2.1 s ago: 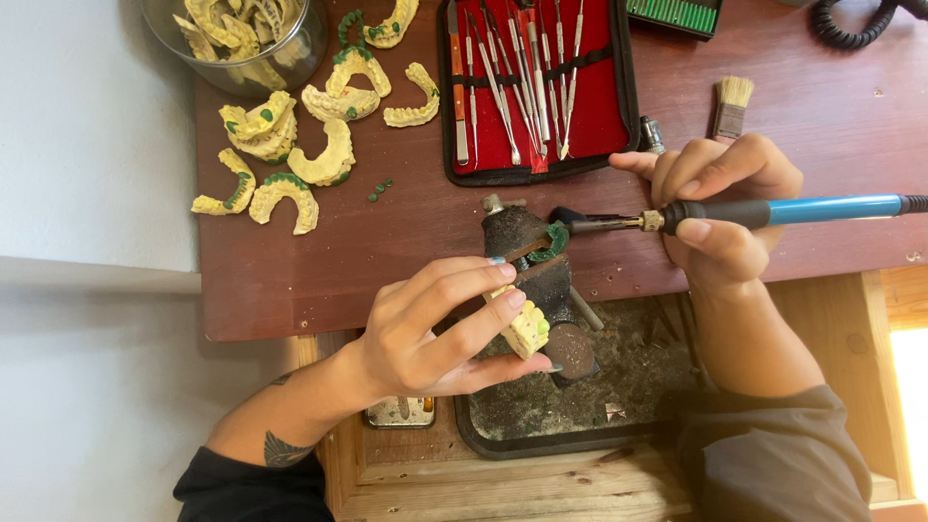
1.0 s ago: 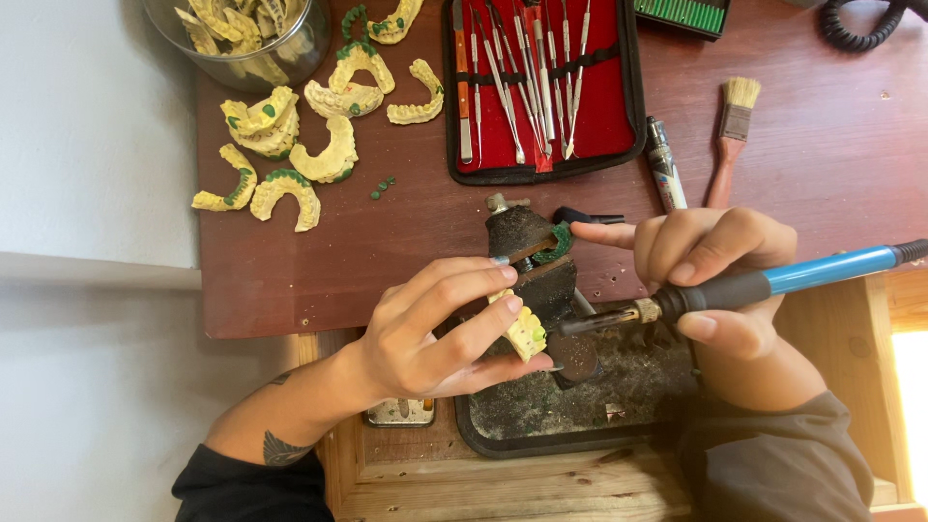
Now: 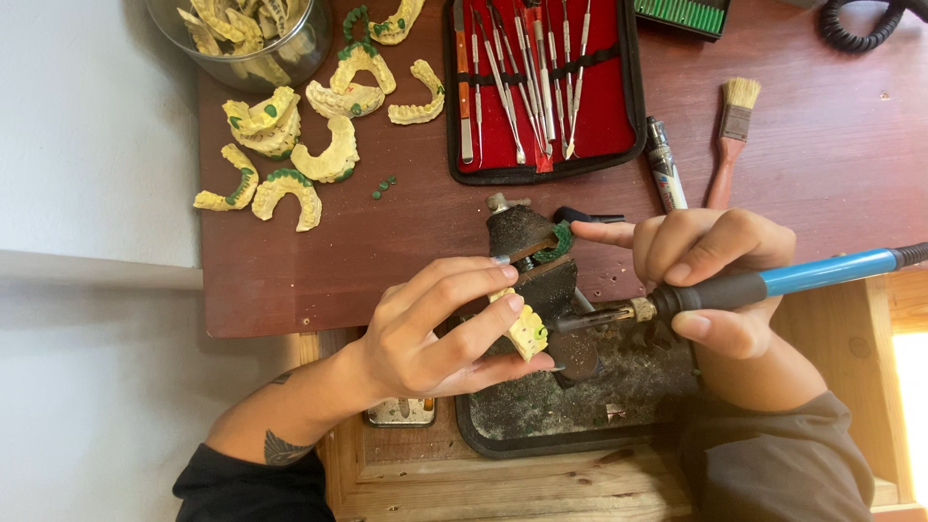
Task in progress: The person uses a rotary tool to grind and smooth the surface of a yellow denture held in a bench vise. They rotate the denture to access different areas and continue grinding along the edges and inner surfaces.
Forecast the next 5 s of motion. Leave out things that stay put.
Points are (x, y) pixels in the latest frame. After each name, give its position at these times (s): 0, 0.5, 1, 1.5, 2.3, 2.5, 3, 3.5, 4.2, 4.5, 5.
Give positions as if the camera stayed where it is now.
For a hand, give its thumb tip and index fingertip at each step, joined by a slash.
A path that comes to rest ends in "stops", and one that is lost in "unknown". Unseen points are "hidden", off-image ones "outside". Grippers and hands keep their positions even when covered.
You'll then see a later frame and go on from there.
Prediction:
blue and black pen-shaped electric tool: (740, 290) (740, 288) (741, 289) (742, 290) (742, 288) (742, 290) (742, 291) (745, 289) (745, 289) (746, 288) (760, 218)
right hand: (689, 317)/(685, 281) (690, 318)/(687, 281) (689, 318)/(688, 281) (691, 318)/(690, 281) (692, 316)/(689, 279) (693, 316)/(691, 279) (692, 318)/(689, 281) (692, 316)/(691, 279) (698, 317)/(692, 279) (697, 315)/(691, 277) (718, 229)/(726, 205)

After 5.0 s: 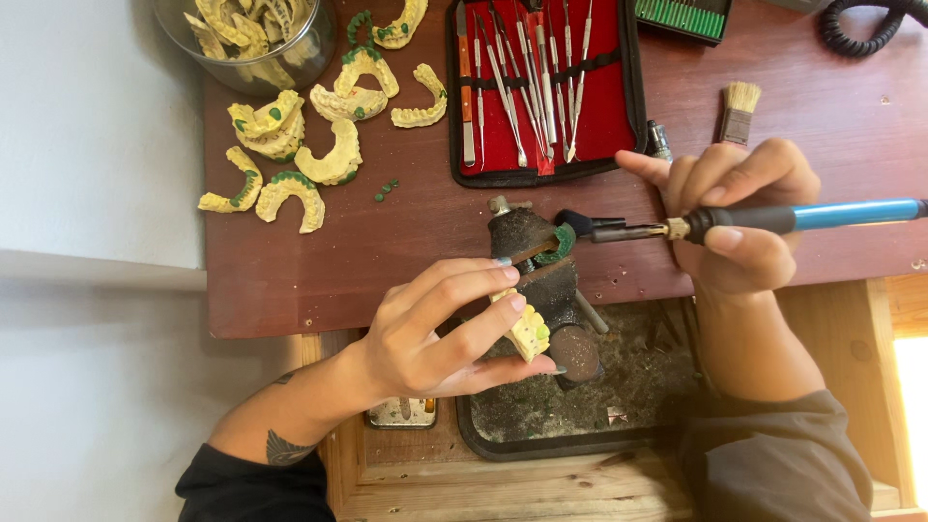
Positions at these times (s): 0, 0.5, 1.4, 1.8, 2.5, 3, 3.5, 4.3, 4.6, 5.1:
blue and black pen-shaped electric tool: (758, 220) (753, 222) (752, 221) (757, 236) (738, 287) stops
right hand: (717, 232)/(725, 208) (696, 226)/(709, 204) (694, 226)/(711, 203) (713, 250)/(710, 230) (690, 315)/(685, 278) stops

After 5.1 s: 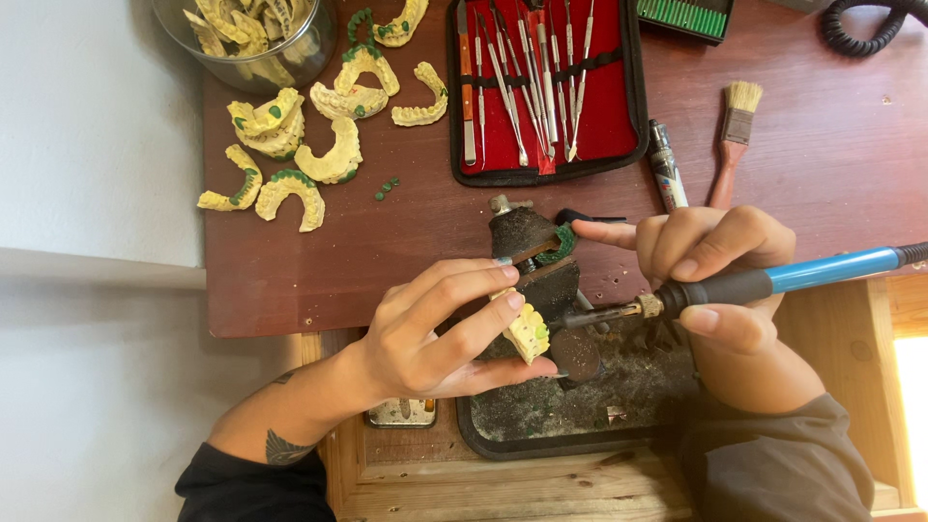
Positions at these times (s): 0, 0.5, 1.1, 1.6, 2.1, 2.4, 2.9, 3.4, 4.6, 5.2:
yellow dental arch cast: (528, 331) (523, 332) (483, 294) (504, 284) (516, 313) (519, 311) (520, 324) (530, 342) stops
blue and black pen-shaped electric tool: (744, 286) (769, 258) (761, 195) (760, 195) (761, 215) (758, 217) (758, 219) (756, 219) (730, 293) (726, 294)
left hand: (558, 373)/(516, 303) (555, 376)/(511, 301) (465, 346)/(478, 233) (428, 371)/(489, 258) (514, 329)/(520, 288) (514, 325)/(513, 281) (520, 345)/(514, 294) (516, 347)/(523, 316) (533, 357)/(507, 314) (530, 354)/(505, 317)
right hand: (694, 312)/(693, 279) (737, 282)/(734, 249) (712, 213)/(735, 166) (696, 221)/(726, 165) (701, 228)/(715, 196) (697, 233)/(713, 200) (697, 236)/(714, 201) (695, 230)/(712, 201) (676, 320)/(687, 277) (667, 320)/(680, 280)

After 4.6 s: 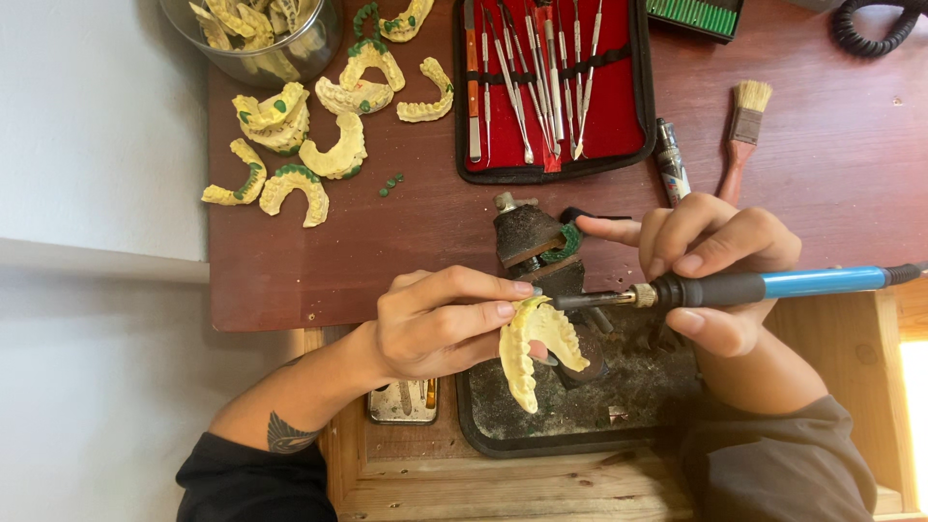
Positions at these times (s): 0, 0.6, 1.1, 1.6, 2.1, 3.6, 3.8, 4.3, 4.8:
yellow dental arch cast: (535, 334) (536, 333) (536, 333) (536, 332) (536, 332) (528, 320) (525, 316) stops
blue and black pen-shaped electric tool: (737, 289) (732, 290) (732, 291) (733, 287) (732, 287) (762, 225) (762, 224) (759, 245) (737, 261)
left hand: (536, 351)/(510, 308) (533, 349)/(509, 311) (535, 350)/(508, 310) (536, 350)/(510, 310) (535, 352)/(509, 311) (522, 333)/(515, 297) (513, 322)/(514, 292) (513, 329)/(506, 286) (522, 329)/(512, 290)
right hand: (681, 316)/(693, 273) (672, 316)/(686, 275) (672, 318)/(686, 277) (675, 313)/(691, 275) (675, 311)/(690, 274) (698, 235)/(716, 205) (699, 233)/(716, 202) (711, 264)/(715, 230) (688, 283)/(694, 245)

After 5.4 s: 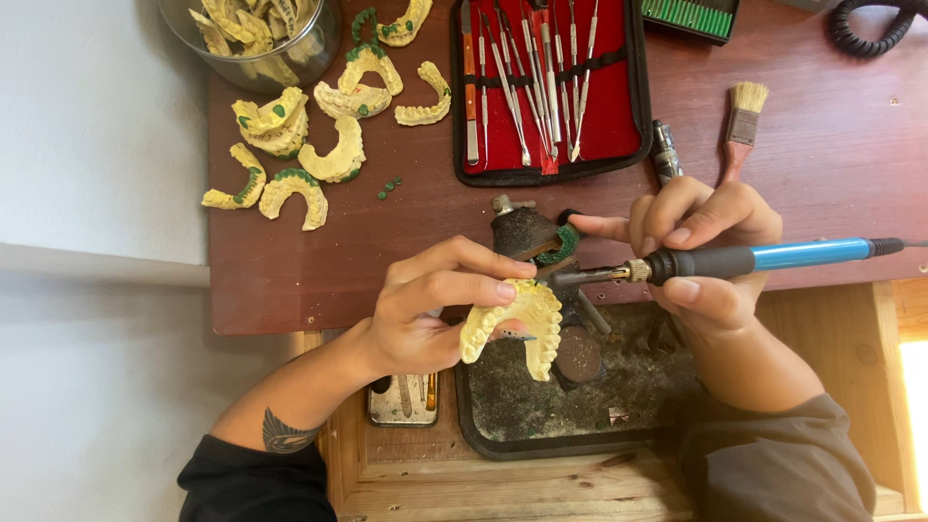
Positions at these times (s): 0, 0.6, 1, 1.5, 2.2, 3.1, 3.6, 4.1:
blue and black pen-shaped electric tool: (728, 261) (731, 261) (733, 261) (732, 262) (771, 216) (761, 215) (760, 214) (758, 229)
left hand: (518, 330)/(508, 294) (518, 330)/(508, 294) (517, 328)/(510, 293) (519, 328)/(508, 293) (508, 313)/(509, 248) (488, 304)/(492, 255) (495, 307)/(501, 246) (498, 335)/(494, 274)
right hand: (673, 285)/(686, 248) (678, 285)/(687, 248) (682, 285)/(688, 247) (681, 285)/(690, 247) (716, 227)/(736, 197) (698, 227)/(717, 197) (699, 224)/(718, 195) (711, 252)/(712, 219)

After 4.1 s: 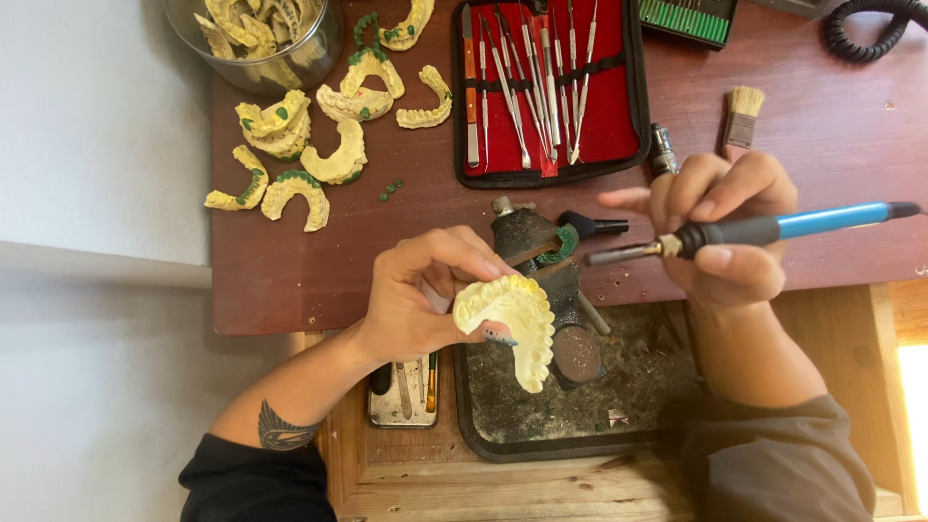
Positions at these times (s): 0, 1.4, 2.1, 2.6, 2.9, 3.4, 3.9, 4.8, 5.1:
yellow dental arch cast: (516, 315) (520, 320) (519, 319) (519, 320) (519, 321) (508, 299) (508, 294) stops
blue and black pen-shaped electric tool: (754, 231) (723, 263) (723, 262) (723, 262) (725, 262) (730, 267) (727, 270) (727, 267) (741, 258)
left hand: (498, 335)/(494, 275) (504, 346)/(492, 287) (504, 348)/(491, 288) (504, 349)/(492, 287) (503, 348)/(493, 285) (490, 289)/(505, 247) (491, 288)/(510, 244) (490, 288)/(510, 241) (485, 287)/(511, 232)
right hand: (708, 253)/(709, 221) (674, 288)/(682, 251) (670, 287)/(680, 251) (673, 287)/(681, 251) (674, 287)/(685, 250) (679, 295)/(692, 257) (676, 298)/(687, 260) (677, 297)/(690, 255) (694, 283)/(703, 246)

